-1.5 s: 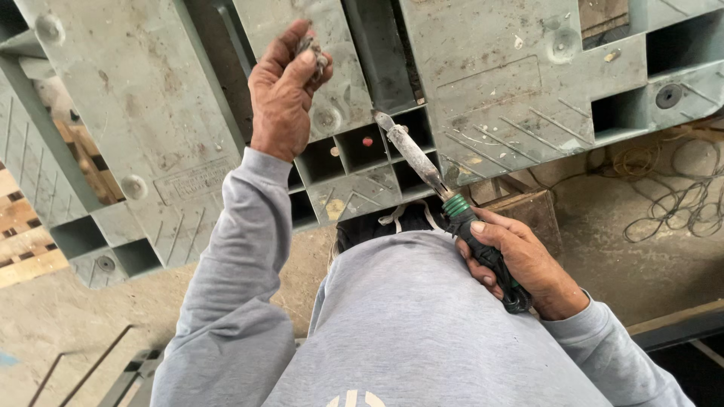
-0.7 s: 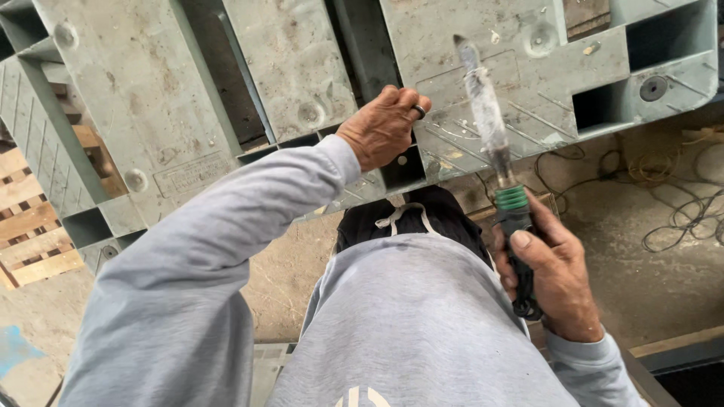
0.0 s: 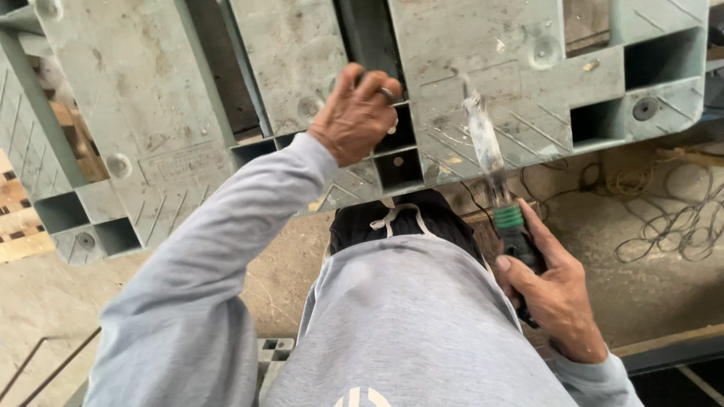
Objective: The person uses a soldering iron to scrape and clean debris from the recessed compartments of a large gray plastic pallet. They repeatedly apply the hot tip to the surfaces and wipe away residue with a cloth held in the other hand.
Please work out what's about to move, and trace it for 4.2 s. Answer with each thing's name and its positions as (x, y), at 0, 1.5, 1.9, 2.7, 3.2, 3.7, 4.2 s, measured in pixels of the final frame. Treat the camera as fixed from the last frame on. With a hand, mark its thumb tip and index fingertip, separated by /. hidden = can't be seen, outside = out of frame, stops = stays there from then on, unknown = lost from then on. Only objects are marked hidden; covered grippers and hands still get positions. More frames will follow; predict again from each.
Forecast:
soldering iron with green and black handle: (502, 200) (428, 167) (431, 168) (417, 166) (427, 163) (436, 162) (426, 160)
left hand: (387, 119)/(380, 112) (328, 46)/(309, 25) (328, 44)/(310, 26) (320, 43)/(303, 25) stops
right hand: (503, 262)/(522, 207) (455, 211)/(454, 166) (461, 210)/(463, 174) (446, 208)/(443, 169) (454, 201)/(460, 172) (459, 205)/(469, 171) (448, 199)/(456, 168)

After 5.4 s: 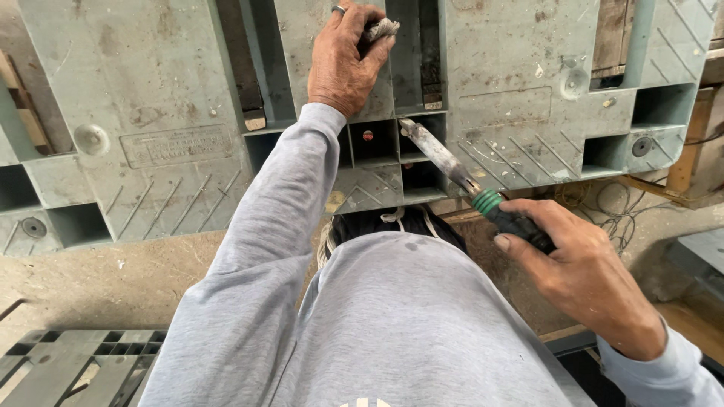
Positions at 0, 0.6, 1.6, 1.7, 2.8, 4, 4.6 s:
soldering iron with green and black handle: (476, 192) (477, 188) (493, 180) (495, 180) (476, 175) (465, 179) (476, 187)
right hand: (500, 240)/(505, 206) (501, 231)/(506, 197) (516, 221)/(525, 197) (516, 222)/(527, 197) (491, 221)/(506, 195) (487, 229)/(497, 199) (499, 239)/(514, 208)

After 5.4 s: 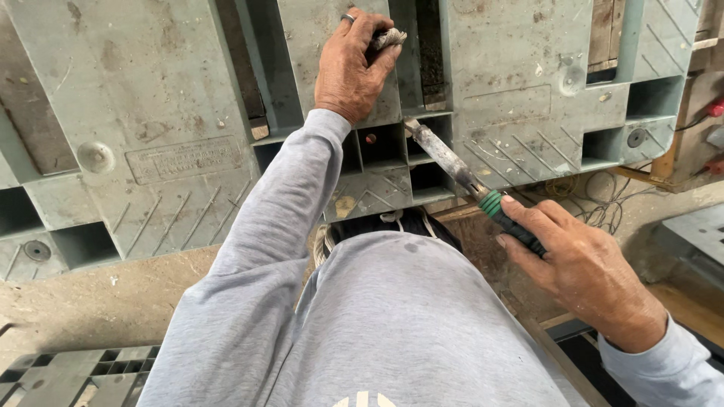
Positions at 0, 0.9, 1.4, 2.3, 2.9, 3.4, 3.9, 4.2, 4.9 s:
soldering iron with green and black handle: (482, 193) (474, 204) (465, 209) (463, 212) (514, 212) (537, 220) (528, 221) (508, 229) (493, 217)
small crumpled gray cloth: (388, 40) (382, 45) (382, 45) (382, 44) (417, 113) (412, 77) hidden hidden hidden
left hand: (397, 46)/(388, 25) (394, 51)/(383, 34) (393, 52)/(384, 34) (392, 54)/(386, 35) (425, 128)/(407, 114) (428, 99)/(417, 93) (420, 133)/(402, 135) (440, 63)/(455, 26) (399, 120)/(418, 133)
right hand: (501, 245)/(507, 196) (498, 244)/(487, 226) (490, 240)/(471, 242) (491, 240)/(464, 234) (534, 252)/(510, 231) (545, 265)/(529, 237) (534, 268)/(524, 237) (508, 281)/(515, 242) (509, 273)/(511, 217)

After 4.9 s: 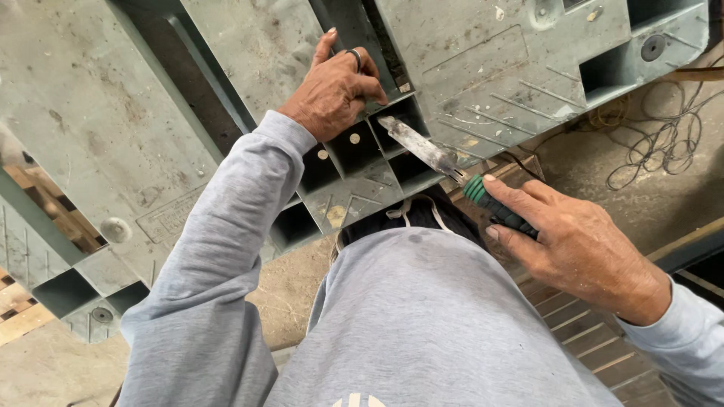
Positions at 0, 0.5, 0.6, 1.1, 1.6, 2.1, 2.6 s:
soldering iron with green and black handle: (465, 181) (476, 152) (476, 151) (462, 154) (452, 159) (472, 155) (677, 109)
left hand: (359, 99)/(382, 107) (362, 100)/(380, 111) (361, 100)/(380, 112) (358, 99)/(379, 110) (362, 101)/(382, 109) (359, 99)/(382, 112) (356, 43)/(367, 27)
right hand: (491, 238)/(486, 177) (506, 204)/(505, 156) (505, 204)/(504, 153) (495, 209)/(491, 161) (488, 207)/(479, 157) (510, 213)/(506, 162) (549, 204)/(551, 159)

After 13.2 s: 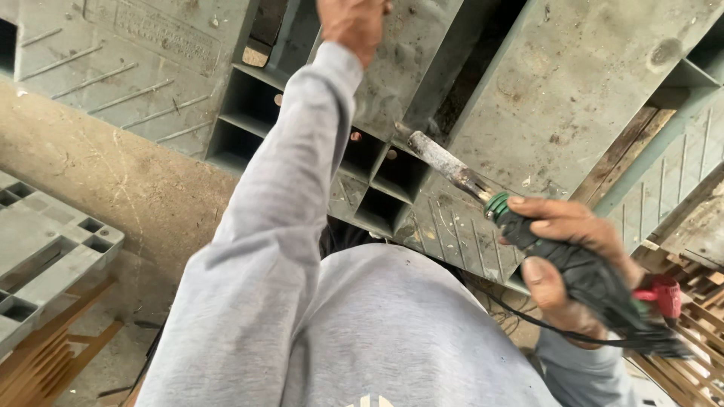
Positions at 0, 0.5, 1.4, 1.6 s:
soldering iron with green and black handle: (509, 217) (516, 238) (523, 244) (519, 243)
small crumpled gray cloth: hidden (303, 96) (322, 109) (324, 107)
left hand: outside (322, 95)/(299, 62) (337, 109)/(323, 82) (339, 108)/(326, 81)
right hand: (534, 252)/(544, 227) (530, 283)/(544, 256) (529, 292)/(548, 270) (523, 296)/(541, 279)

